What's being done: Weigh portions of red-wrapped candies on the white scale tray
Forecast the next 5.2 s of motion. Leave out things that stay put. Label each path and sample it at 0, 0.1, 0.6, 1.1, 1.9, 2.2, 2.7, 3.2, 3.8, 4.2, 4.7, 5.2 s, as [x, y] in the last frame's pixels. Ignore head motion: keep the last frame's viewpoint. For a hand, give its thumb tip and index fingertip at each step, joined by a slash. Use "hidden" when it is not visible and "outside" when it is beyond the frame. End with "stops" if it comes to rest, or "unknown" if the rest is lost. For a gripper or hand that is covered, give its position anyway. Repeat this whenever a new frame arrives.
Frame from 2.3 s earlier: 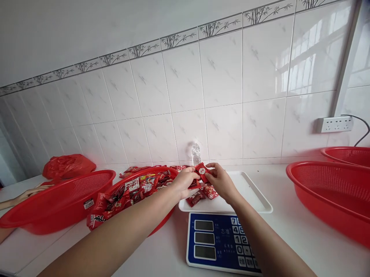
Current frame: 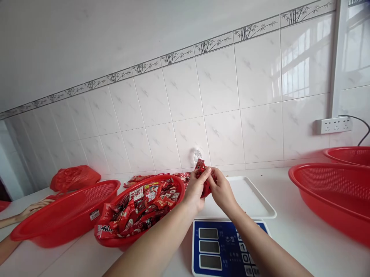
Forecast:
bunch of red-wrapped candies: [203, 178] [202, 177] [184, 181] [86, 181] hidden hidden hidden hidden hidden hidden hidden hidden
bunch of small red-wrapped candies: hidden hidden hidden hidden hidden hidden [161, 191] [179, 185] [208, 205] [208, 203] [196, 200] [196, 200]
left hand: [211, 168]/[205, 169] [209, 166]/[204, 169] [191, 179]/[183, 177] [97, 190]/[93, 182] [160, 207]/[165, 197] [168, 213]/[174, 203] [165, 197]/[165, 197] [181, 183]/[180, 183] [191, 185]/[193, 181] [166, 206]/[168, 193] [166, 192]/[163, 191] [197, 186]/[191, 193]
right hand: [207, 172]/[204, 171] [208, 172]/[206, 166] [197, 184]/[200, 165] [194, 193]/[195, 177] [189, 214]/[184, 204] [196, 217]/[188, 203] [203, 212]/[195, 197] [208, 208]/[200, 194] [212, 204]/[205, 195] [219, 210]/[213, 204] [216, 203]/[212, 194] [215, 203]/[210, 195]

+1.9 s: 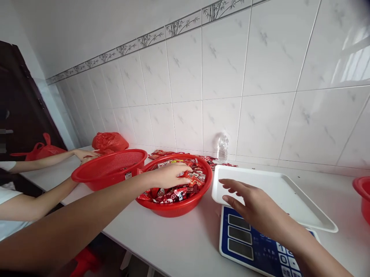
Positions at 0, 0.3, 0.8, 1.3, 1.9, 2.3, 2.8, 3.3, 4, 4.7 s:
bunch of small red-wrapped candies: hidden hidden [191, 166] [214, 164] [245, 191] [248, 190] [252, 186] stops
left hand: [190, 181]/[194, 172] [196, 188]/[201, 180] [192, 172]/[193, 173] [214, 163]/[211, 162] [220, 167]/[222, 163] [192, 180]/[192, 169] [193, 168]/[188, 167] [229, 169]/[221, 175] [187, 176]/[190, 168] [232, 179]/[239, 168]
right hand: [227, 196]/[219, 184] [236, 201]/[223, 184] [242, 197]/[230, 180] [246, 195]/[235, 178] [252, 192]/[240, 181] [253, 198]/[244, 190] [250, 191]/[243, 180] [249, 191]/[241, 181] [249, 190]/[241, 180] [251, 188]/[243, 178]

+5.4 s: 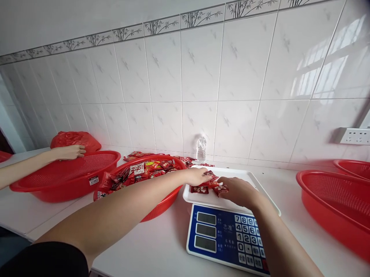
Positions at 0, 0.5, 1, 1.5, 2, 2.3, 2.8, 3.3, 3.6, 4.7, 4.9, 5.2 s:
red candy packet with white label: hidden hidden hidden hidden [183, 162] [208, 175] [205, 176] [217, 185] [210, 191] hidden hidden hidden
left hand: [212, 178]/[208, 174] [173, 177]/[173, 175] [171, 182]/[182, 180] unknown
right hand: [223, 193]/[218, 190] [220, 189]/[219, 191] [220, 190]/[216, 187] [221, 188]/[214, 181] [216, 183]/[210, 176] [209, 170]/[206, 167] [206, 173]/[209, 181] [216, 173]/[216, 170] [202, 193]/[205, 175] unknown

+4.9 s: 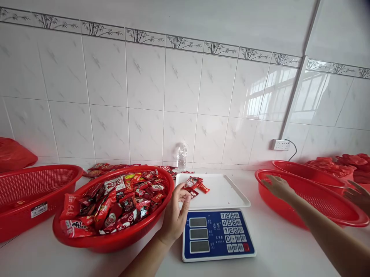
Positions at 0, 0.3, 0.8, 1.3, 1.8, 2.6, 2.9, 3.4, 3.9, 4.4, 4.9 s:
bunch of small red-wrapped candies: [194, 186] [194, 186] [194, 189] [207, 177] [277, 175] hidden hidden hidden hidden hidden hidden
bunch of small red-wrapped candies: hidden hidden hidden hidden hidden hidden hidden hidden [179, 178] [197, 198] [197, 198]
left hand: [187, 199]/[185, 185] [185, 197]/[182, 184] [188, 199]/[186, 185] [188, 200]/[187, 187] [189, 197]/[188, 185] [195, 207]/[197, 197] [182, 200]/[189, 195] [168, 196]/[166, 190] [175, 174]/[177, 175] [168, 207]/[170, 197] [157, 210]/[167, 204]
right hand: [254, 179]/[256, 174] [200, 189]/[201, 174] [189, 193]/[190, 186] [206, 178]/[206, 176] [271, 174]/[275, 174] [226, 188]/[225, 182] [223, 204]/[219, 199] [225, 203]/[221, 199] [223, 204]/[219, 200] [223, 204]/[217, 201] [222, 204]/[216, 203]

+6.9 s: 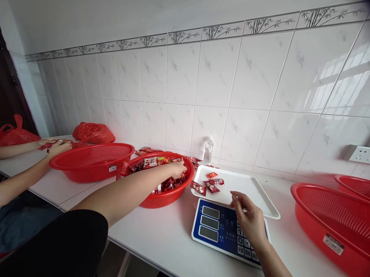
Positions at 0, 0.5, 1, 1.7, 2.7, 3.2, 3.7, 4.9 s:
red candy packet with yellow print: hidden hidden hidden [189, 171] [216, 179] [219, 180] [219, 180] [229, 170]
left hand: [182, 180]/[184, 176] [185, 163]/[184, 160] [208, 173]/[208, 167] [186, 179]/[192, 170] [227, 186]/[218, 169] [228, 170]/[225, 165] [202, 191]/[207, 187] [199, 186]/[204, 184]
right hand: [234, 198]/[230, 195] [235, 198]/[231, 195] [235, 197]/[231, 194] [234, 197]/[230, 195] [234, 196]/[229, 194] [235, 196]/[229, 192] [235, 193]/[232, 189] [227, 166]/[228, 167]

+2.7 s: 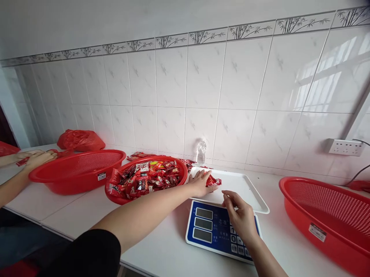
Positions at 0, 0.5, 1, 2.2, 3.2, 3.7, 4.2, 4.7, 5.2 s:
bunch of small red-wrapped candies: [212, 182] [212, 182] [212, 182] [212, 182] [212, 182] [200, 182] [203, 179] [209, 175] [211, 183]
red candy packet with yellow print: [209, 180] [212, 181] [212, 181] [221, 171] hidden hidden hidden hidden hidden
left hand: [219, 187]/[211, 171] [220, 170]/[217, 166] [194, 193]/[199, 189] [191, 189]/[196, 187] [190, 187]/[188, 176] [190, 189]/[187, 176] [191, 188]/[190, 176] [191, 188]/[192, 178] [193, 189]/[193, 179]
right hand: [225, 197]/[221, 194] [226, 196]/[221, 193] [227, 193]/[224, 190] [219, 166]/[221, 167] [238, 182]/[242, 174] [193, 183]/[198, 172] [198, 180]/[202, 176] [202, 173]/[207, 172] [204, 185]/[209, 183]

